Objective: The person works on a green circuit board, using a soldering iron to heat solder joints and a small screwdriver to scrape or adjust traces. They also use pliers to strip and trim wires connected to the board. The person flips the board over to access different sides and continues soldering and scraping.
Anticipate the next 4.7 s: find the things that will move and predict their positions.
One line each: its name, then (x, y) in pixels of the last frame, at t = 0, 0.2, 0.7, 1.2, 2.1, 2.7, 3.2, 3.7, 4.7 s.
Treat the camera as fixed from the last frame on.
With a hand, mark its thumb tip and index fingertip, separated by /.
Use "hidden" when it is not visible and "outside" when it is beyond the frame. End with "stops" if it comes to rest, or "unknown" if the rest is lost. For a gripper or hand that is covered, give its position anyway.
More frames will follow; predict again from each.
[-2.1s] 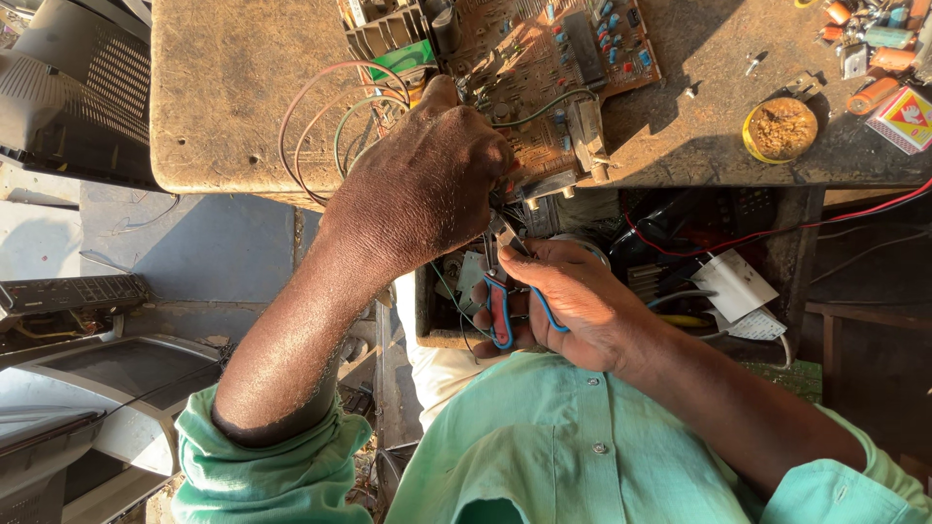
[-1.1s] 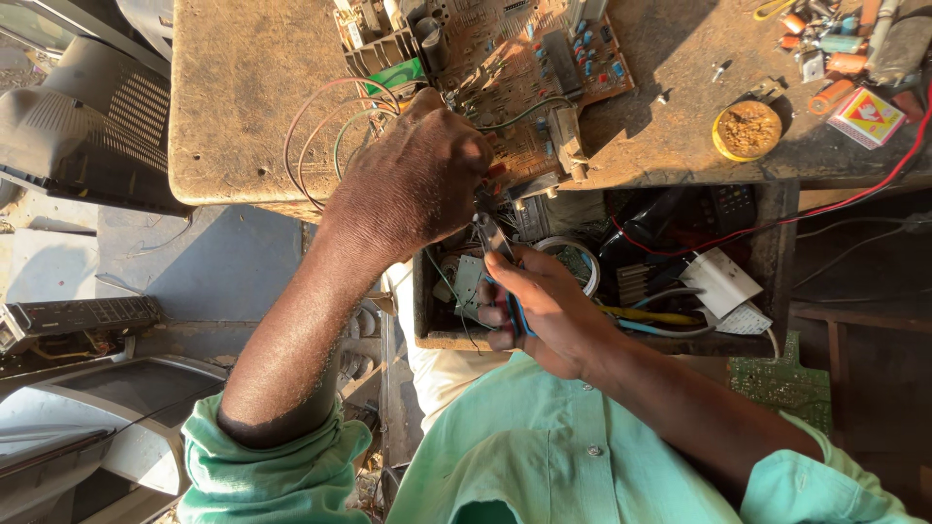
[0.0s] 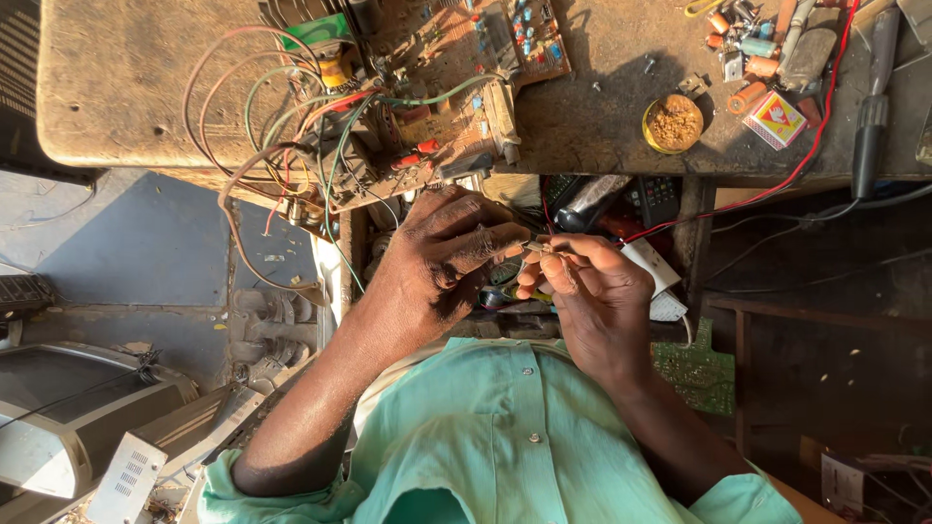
small electronic component with metal pins: (536, 246) (535, 245) (542, 240) (544, 239) (490, 217) (425, 250) (510, 260) (511, 249) (523, 244)
long-nose pliers with light blue handles: (535, 302) (535, 302) (535, 302) (535, 302) (535, 302) (535, 302) (551, 310) (674, 304) (560, 312)
thin yellow-handled tool: (526, 299) (526, 299) (526, 299) (526, 299) (526, 299) (520, 274) (535, 283) stops
left hand: (493, 278)/(526, 236) (500, 260)/(520, 230) (519, 246)/(527, 233) (534, 254)/(531, 234) (483, 228)/(475, 228) (413, 247)/(402, 236) (505, 279)/(499, 265) (515, 270)/(504, 239) (520, 261)/(512, 238)
right hand: (557, 271)/(554, 249) (558, 267)/(549, 247) (571, 259)/(559, 243) (558, 259)/(563, 243) (589, 242)/(605, 211) (562, 291)/(563, 283) (582, 341)/(580, 299) (686, 317)/(718, 265) (564, 325)/(567, 275)

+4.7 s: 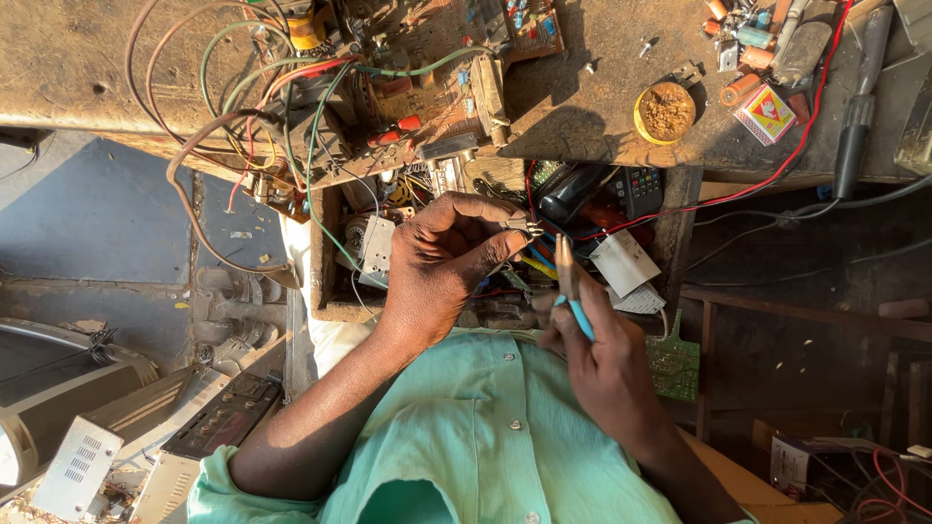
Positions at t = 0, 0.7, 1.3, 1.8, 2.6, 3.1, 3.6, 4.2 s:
small electronic component with metal pins: (521, 226) (532, 231) (534, 233) (536, 234) (536, 235) (536, 236) (535, 234) (542, 244)
long-nose pliers with light blue handles: (571, 295) (563, 277) (562, 279) (568, 282) (564, 280) (564, 283) (557, 300) (552, 306)
left hand: (518, 243)/(511, 219) (530, 252)/(522, 231) (531, 249)/(527, 236) (527, 248)/(524, 233) (533, 252)/(534, 236) (540, 257)/(544, 231) (523, 242)/(541, 211) (526, 252)/(552, 226)
right hand: (557, 310)/(561, 260) (545, 291)/(562, 231) (544, 291)/(548, 287) (553, 290)/(543, 270) (548, 290)/(549, 257) (545, 294)/(543, 291) (545, 318)/(532, 278) (552, 324)/(517, 306)

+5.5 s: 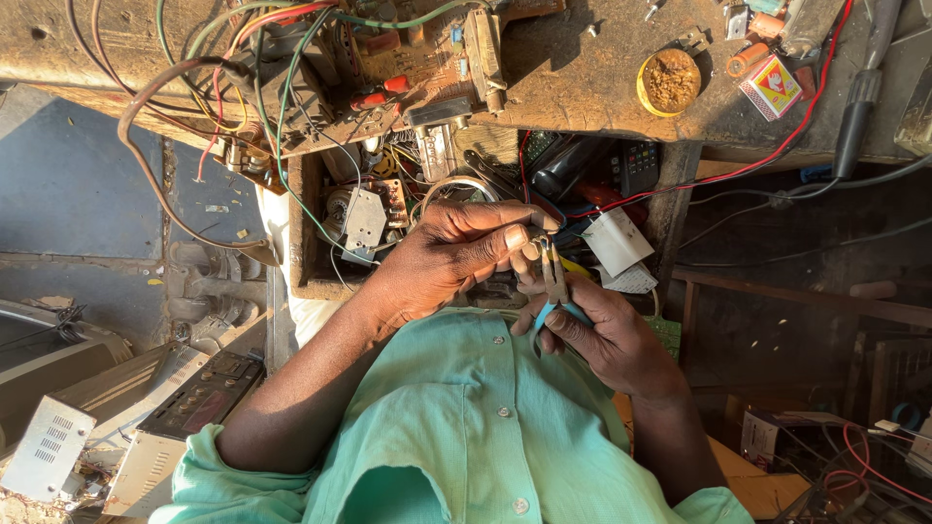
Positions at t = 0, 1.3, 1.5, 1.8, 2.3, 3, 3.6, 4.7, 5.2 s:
small electronic component with metal pins: (537, 237) (538, 237) (540, 244) (540, 250) (532, 253) (532, 233) (560, 252) (568, 256) (548, 233)
long-nose pliers with light blue handles: (556, 298) (565, 314) (557, 310) (556, 305) (556, 309) (581, 313) (584, 305) (590, 292) (598, 283)
left hand: (518, 237)/(543, 222) (522, 236)/(550, 228) (530, 246)/(558, 235) (532, 252)/(558, 248) (521, 260)/(547, 249) (526, 248)/(536, 213) (542, 263)/(553, 245) (570, 270)/(573, 249) (531, 245)/(537, 216)
right hand: (547, 315)/(522, 284) (557, 333)/(525, 308) (549, 329)/(520, 302) (544, 327)/(518, 297) (551, 330)/(526, 327) (568, 333)/(554, 289) (568, 313)/(586, 268) (577, 298)/(590, 284) (593, 306)/(611, 263)

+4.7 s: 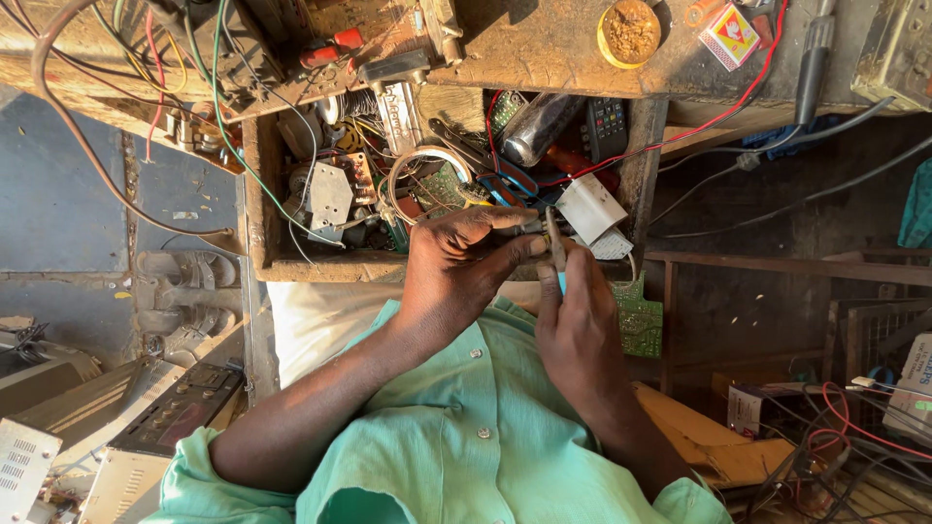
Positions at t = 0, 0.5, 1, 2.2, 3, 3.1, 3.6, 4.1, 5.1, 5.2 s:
small electronic component with metal pins: (533, 229) (510, 207) (504, 208) (500, 222) (501, 219) (500, 219) (502, 221) (496, 223) (487, 202) (484, 203)
long-nose pliers with light blue handles: (559, 266) (566, 256) (549, 274) (517, 289) (520, 291) (519, 291) (522, 286) (556, 265) (560, 253) (555, 264)
left hand: (536, 243)/(537, 222) (494, 219)/(499, 189) (494, 206)/(490, 179) (503, 213)/(511, 194) (497, 212)/(508, 185) (499, 208)/(509, 183) (500, 215)/(514, 186) (492, 211)/(506, 176) (480, 211)/(495, 175) (477, 208)/(490, 175)
right hand: (547, 273)/(559, 259) (562, 280)/(578, 235) (545, 296)/(526, 270) (523, 304)/(492, 300) (522, 309)/(493, 289) (523, 310)/(493, 292) (525, 304)/(497, 299) (560, 286)/(534, 249) (566, 276)/(546, 247) (565, 293)/(542, 265)

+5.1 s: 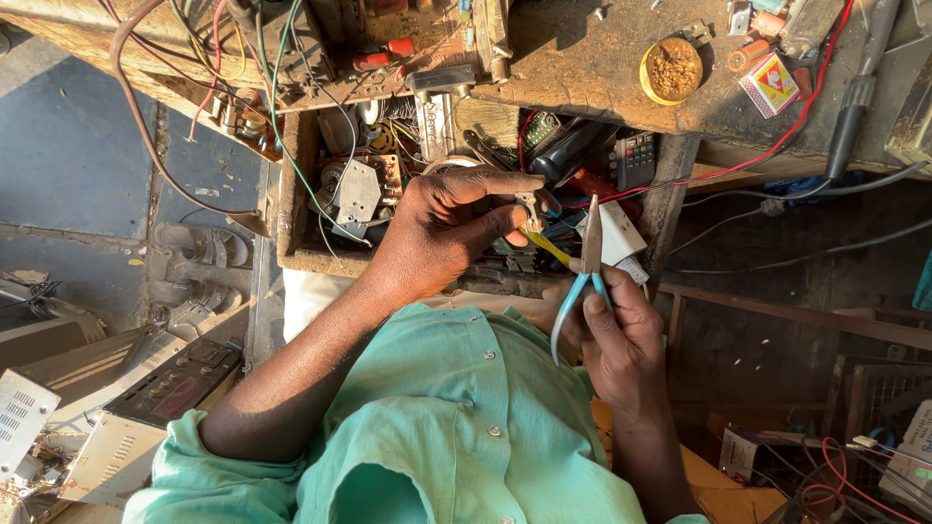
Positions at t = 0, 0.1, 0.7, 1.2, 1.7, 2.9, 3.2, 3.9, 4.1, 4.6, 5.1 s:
small electronic component with metal pins: (530, 210) (526, 210) (531, 208) (530, 208) (534, 218) (538, 225) (536, 224) (541, 227) (542, 232) (548, 218) (753, 17)
long-nose pliers with light blue handles: (590, 269) (583, 280) (547, 289) (569, 289) (578, 257) (539, 199) stops
left hand: (522, 217)/(542, 185) (519, 215)/(535, 185) (518, 216)/(531, 189) (519, 226)/(536, 187) (530, 246)/(539, 195) (529, 248)/(530, 195) (527, 247)/(529, 220) (529, 249)/(537, 216) (531, 255)/(540, 212) (523, 251)/(527, 220) (513, 247)/(517, 225)
right hand: (592, 293)/(575, 262) (589, 309)/(569, 280) (561, 315)/(535, 288) (582, 317)/(558, 288) (580, 283)/(580, 252) (552, 238)/(558, 208) (550, 236)/(553, 208) (559, 237)/(557, 207) (549, 245)/(553, 218) (562, 230)/(564, 211) (759, 23)/outside

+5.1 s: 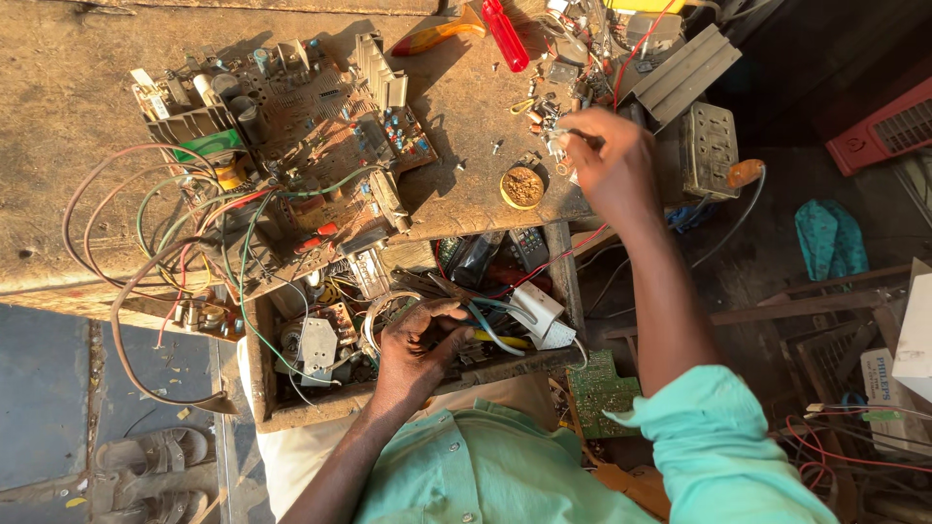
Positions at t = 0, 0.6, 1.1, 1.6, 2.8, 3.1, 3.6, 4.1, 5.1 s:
left hand: (465, 335)/(462, 316) (481, 328)/(474, 311) (414, 357)/(379, 323) (344, 309)/(332, 280) (351, 294)/(333, 275) (348, 296)/(341, 266) (346, 293)/(340, 256) (346, 309)/(325, 289) (309, 282)/(259, 268)
right hand: (566, 140)/(565, 123) (544, 227)/(548, 205) (515, 293)/(516, 274) (513, 292)/(515, 274) (513, 292)/(518, 275) (513, 292)/(515, 274) stops

